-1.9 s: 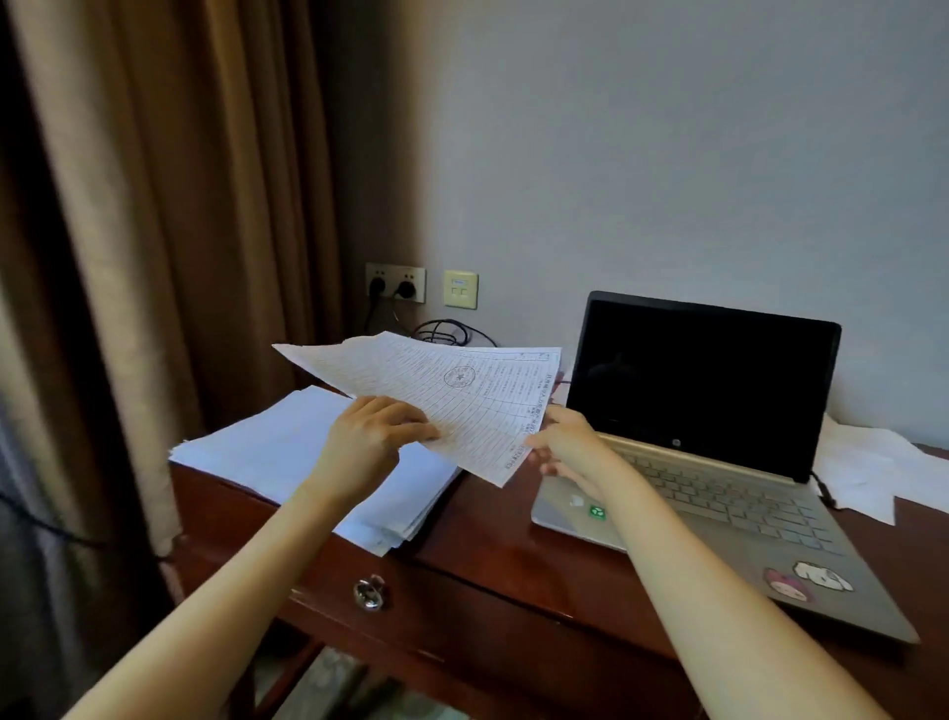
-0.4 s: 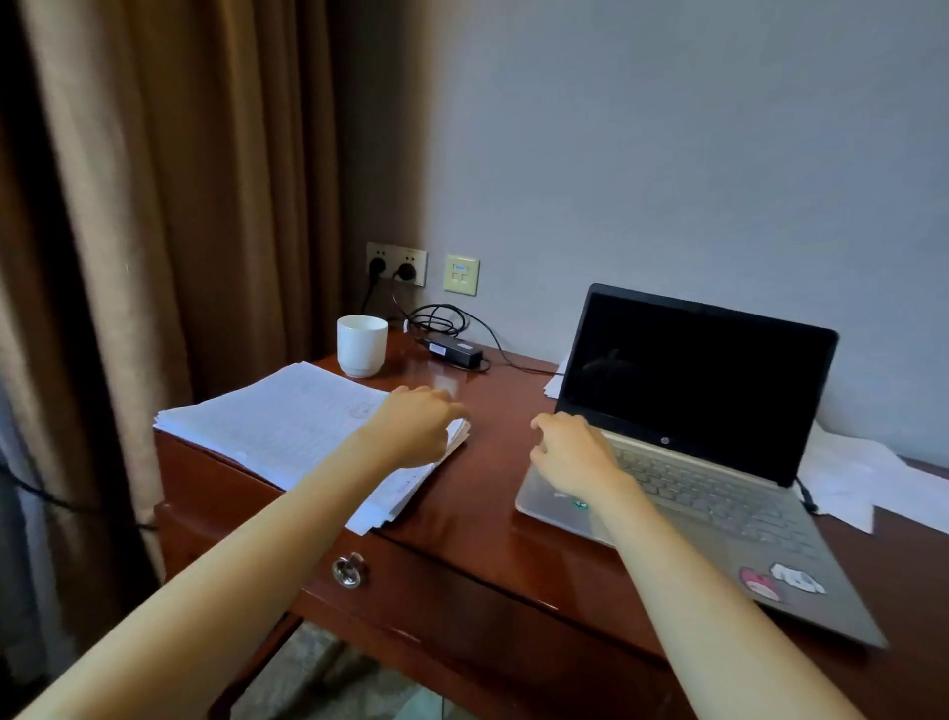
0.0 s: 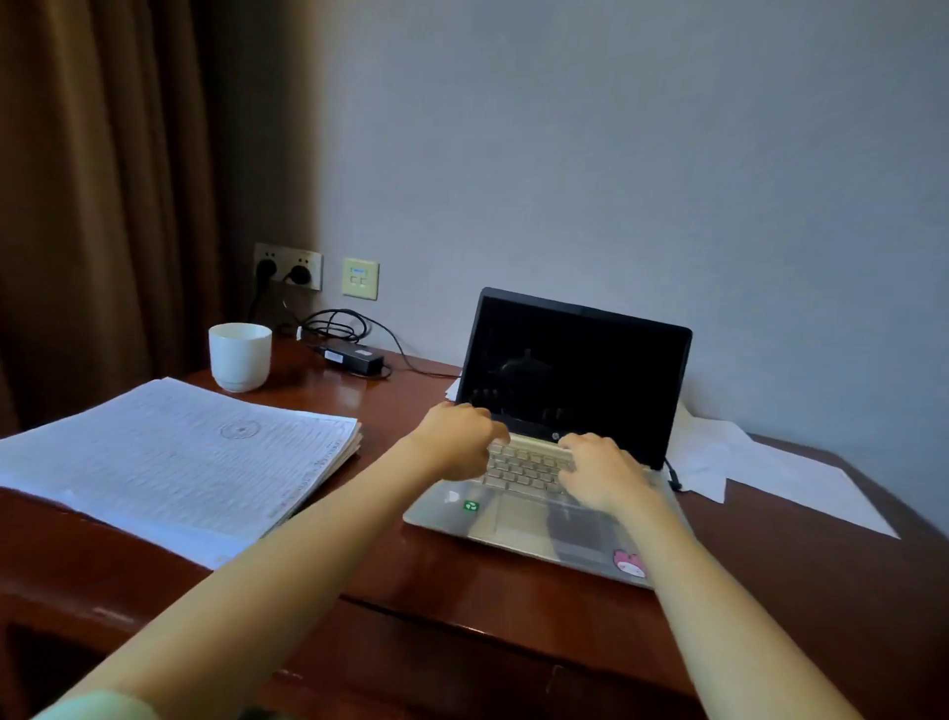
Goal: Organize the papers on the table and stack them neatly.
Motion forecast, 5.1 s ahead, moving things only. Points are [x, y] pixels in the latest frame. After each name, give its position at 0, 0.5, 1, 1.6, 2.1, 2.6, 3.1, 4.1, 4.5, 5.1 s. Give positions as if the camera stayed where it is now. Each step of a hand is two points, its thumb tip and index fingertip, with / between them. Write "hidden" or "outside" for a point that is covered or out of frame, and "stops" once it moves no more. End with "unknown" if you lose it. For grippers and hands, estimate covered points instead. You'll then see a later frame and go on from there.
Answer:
bunch of printed and written sheets: [764, 465] [764, 465] [764, 465] [770, 455] [771, 457] [813, 488] [863, 523] [866, 565] [881, 622] [916, 618]
left hand: [482, 441]/[514, 425] [637, 469]/[662, 458] [728, 519]/[725, 506] [739, 486]/[732, 475] [740, 488]/[731, 482] [791, 529]/[806, 521] [763, 534]/[794, 535] [746, 544]/[802, 566] [764, 564]/[838, 604] [764, 540]/[759, 546]
right hand: [558, 463]/[559, 436] [716, 517]/[713, 491] [772, 538]/[770, 525] [780, 505]/[778, 498] [785, 492]/[787, 492] [845, 525]/[843, 532] [906, 575]/[903, 561] outside/[948, 640] outside outside

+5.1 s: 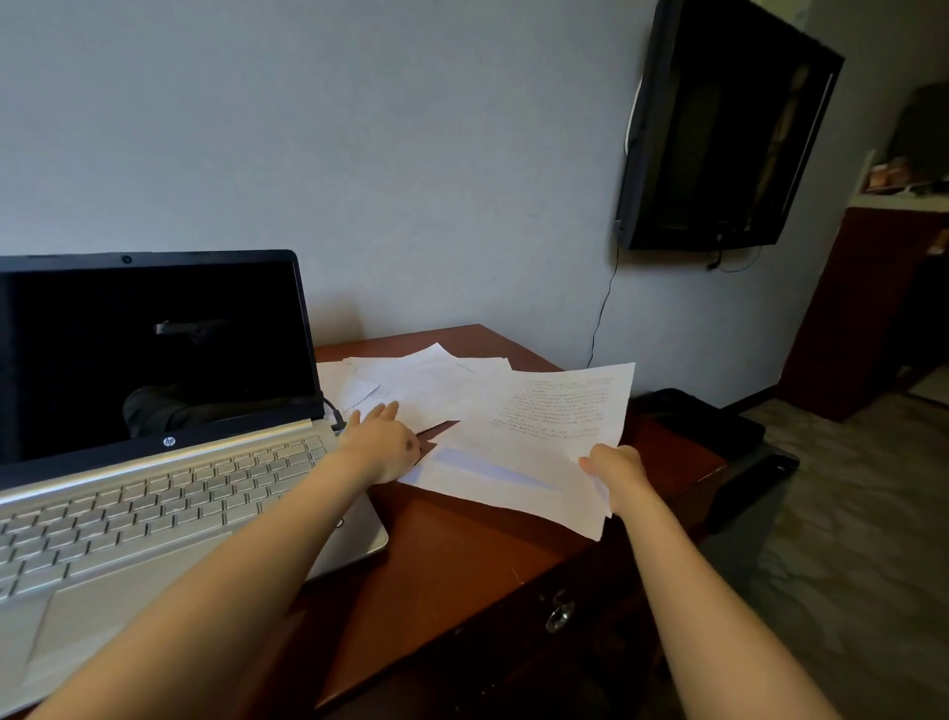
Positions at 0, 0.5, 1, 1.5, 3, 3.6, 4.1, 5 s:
bunch of printed and written sheets: [526, 442] [521, 447] [532, 449] [513, 443] [533, 337] [515, 356] [446, 331] outside
left hand: [419, 441]/[423, 444] [407, 431]/[411, 418] [454, 384]/[480, 326] [564, 495]/[581, 478] [463, 319]/[454, 305] [436, 338]/[434, 324] [483, 391]/[475, 335] outside
right hand: [587, 468]/[583, 463] [583, 472]/[579, 463] [588, 474]/[583, 462] [571, 459]/[568, 463] [610, 355]/[604, 340] [583, 358]/[573, 363] [509, 359]/[500, 352] [267, 423]/[276, 408]

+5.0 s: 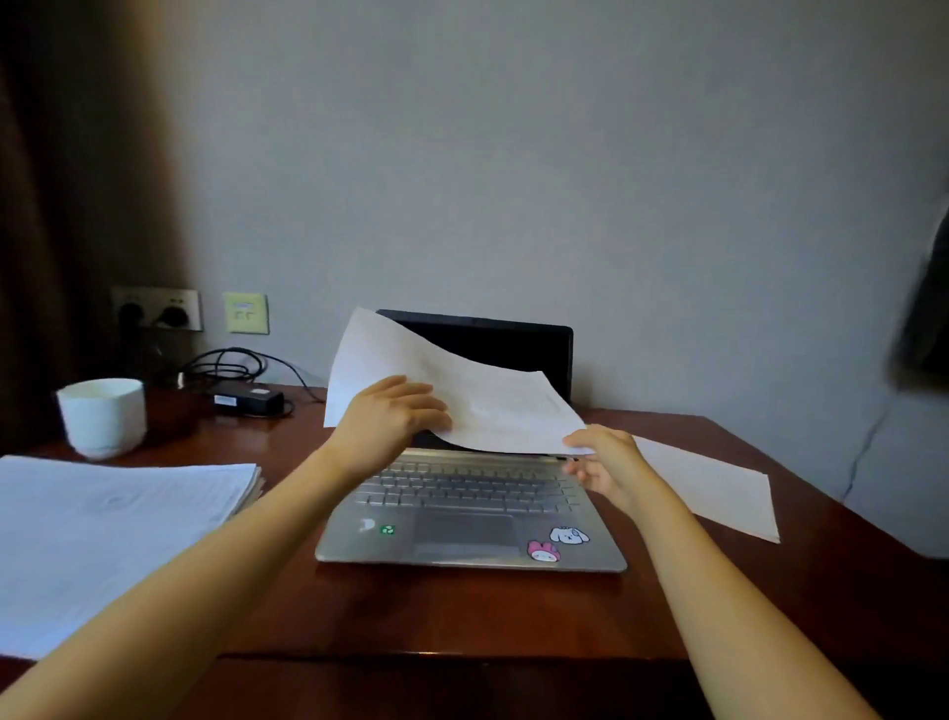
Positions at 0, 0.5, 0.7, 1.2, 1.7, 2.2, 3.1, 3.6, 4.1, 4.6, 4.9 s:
bunch of printed and written sheets: [452, 398] [218, 433] [140, 454] [31, 532] [48, 549] outside outside hidden hidden hidden hidden
thin bunch of blank white sheets: [704, 485] [704, 485] [704, 485] [704, 485] [704, 485] [704, 485] [704, 485] [704, 485] [704, 485] [712, 427] [725, 433]
left hand: [427, 445]/[434, 445] [151, 445]/[176, 450] outside/[69, 464] outside outside/[27, 541] [227, 478]/[277, 463] [521, 480]/[543, 466] [601, 498]/[607, 498] [615, 486]/[612, 476] [631, 485]/[639, 474] [605, 471]/[586, 454]
right hand: [561, 444]/[566, 436] [344, 477]/[337, 455] [258, 495]/[260, 471] [133, 579]/[148, 565] [188, 555]/[207, 583] [371, 485]/[362, 491] [619, 500]/[617, 499] [641, 506]/[644, 491] [645, 495]/[644, 489] [653, 489]/[659, 480] [664, 490]/[674, 495]

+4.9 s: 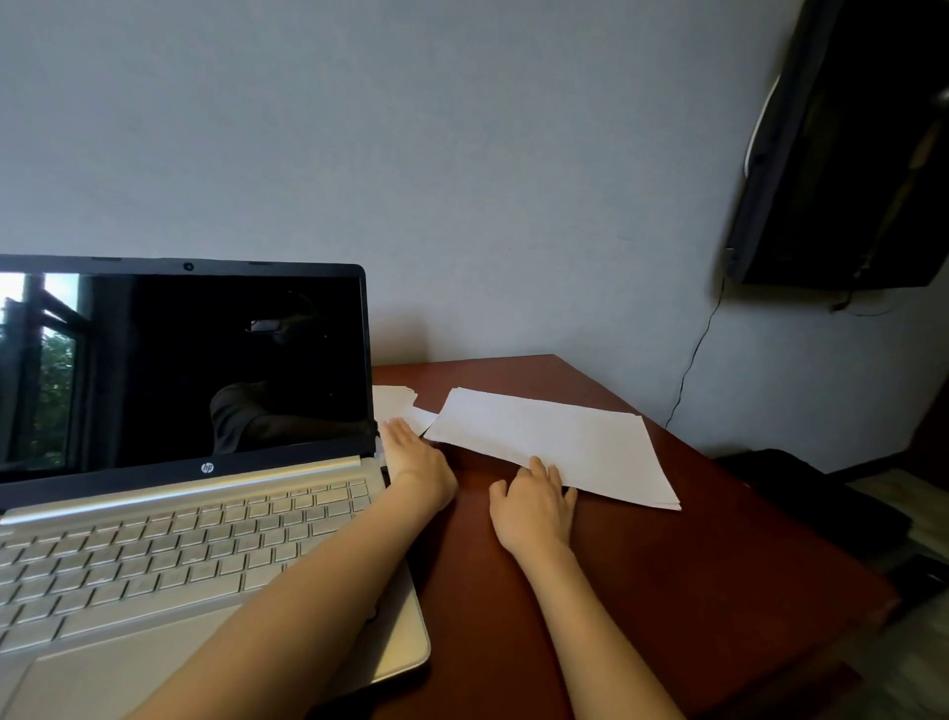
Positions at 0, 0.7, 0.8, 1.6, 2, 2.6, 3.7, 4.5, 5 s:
thin bunch of blank white sheets: [556, 442] [564, 440] [566, 439] [535, 436] [543, 449] [525, 415] [509, 406] outside hidden
left hand: [431, 459]/[410, 436] [428, 440]/[416, 436] [429, 438]/[412, 443] [403, 435]/[411, 409] [426, 447]/[443, 420] [400, 370]/[409, 362] [312, 384]/[296, 301] outside unknown
right hand: [502, 475]/[517, 472] [522, 465]/[527, 472] [523, 465]/[527, 469] [517, 472]/[528, 497] [563, 460]/[548, 462] [619, 474]/[729, 467] [629, 462]/[616, 450] [38, 538]/[62, 510] outside

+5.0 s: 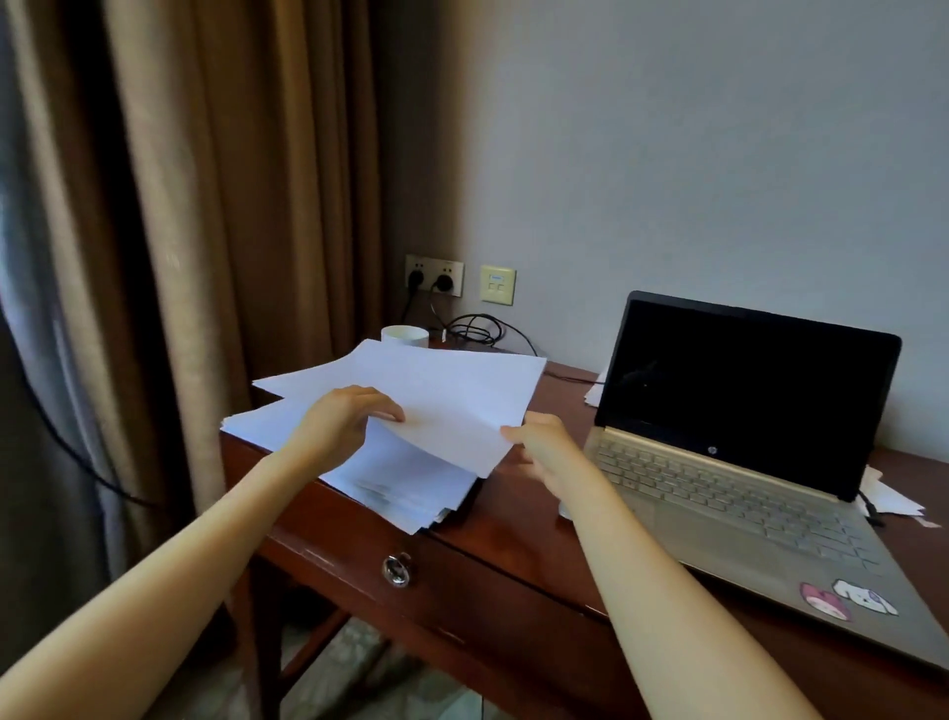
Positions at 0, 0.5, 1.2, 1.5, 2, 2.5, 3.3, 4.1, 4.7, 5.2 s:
thin bunch of blank white sheets: [423, 395] [380, 435] [359, 432] [359, 432] [359, 432] hidden hidden hidden hidden hidden
bunch of loose white sheets: [887, 497] [887, 497] [887, 497] [887, 497] [887, 497] [887, 497] [904, 477] outside outside outside
left hand: [350, 408]/[395, 414] [324, 453]/[367, 448] [503, 415]/[544, 429] [634, 440]/[684, 459] [846, 516]/[886, 538] [941, 556]/[887, 553] [933, 568]/[886, 546] [934, 567]/[890, 542] [938, 577]/[916, 570] outside
right hand: [501, 435]/[492, 421] [467, 465]/[472, 455] [608, 447]/[596, 434] [747, 472]/[733, 457] outside outside/[924, 524] [914, 506]/[923, 509] outside outside outside

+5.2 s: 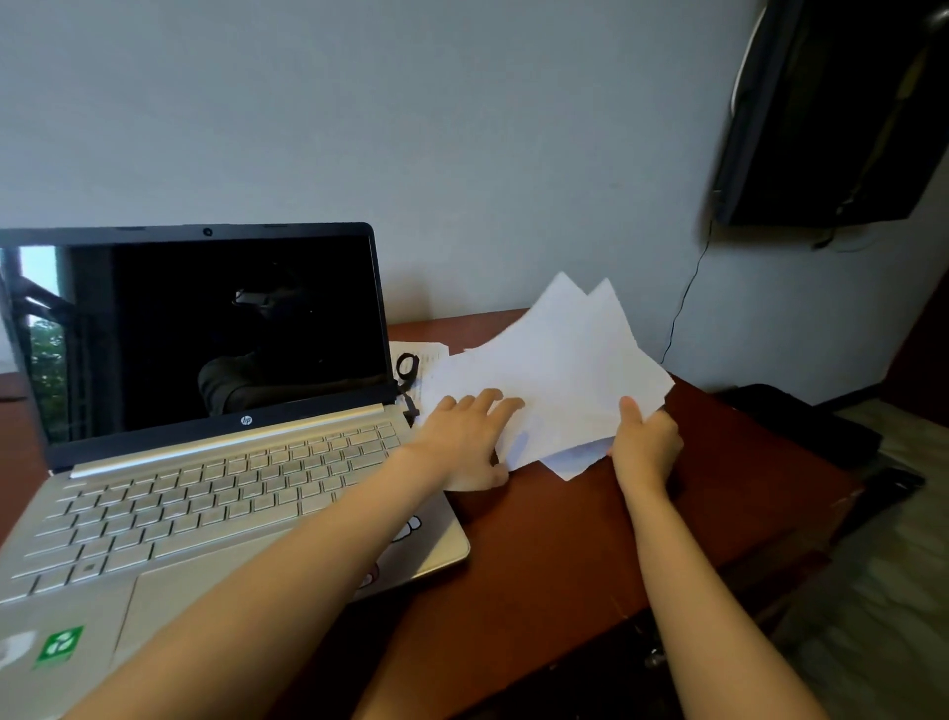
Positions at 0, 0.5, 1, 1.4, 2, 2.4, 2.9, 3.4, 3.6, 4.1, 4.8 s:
bunch of loose white sheets: [549, 379] [533, 397] [531, 404] [547, 397] [550, 394] [546, 401] [580, 375] [609, 342] [587, 368] [572, 364] [560, 349]
left hand: [509, 464]/[523, 392] [539, 440]/[559, 411] [471, 415]/[501, 381] [557, 427]/[570, 368] [537, 456]/[550, 445] [526, 451]/[532, 450] [525, 434]/[518, 386] [479, 320]/[459, 305] [476, 317]/[468, 315] [469, 338]/[460, 330] [451, 349]/[452, 330]
right hand: [634, 397]/[637, 405] [651, 393]/[621, 415] [654, 401]/[630, 424] [635, 458]/[647, 436] [573, 446]/[573, 436] [604, 416]/[608, 412] [660, 441]/[662, 429] [719, 393]/[727, 384] [711, 382]/[723, 364] [693, 385]/[697, 364] [660, 383]/[655, 369]

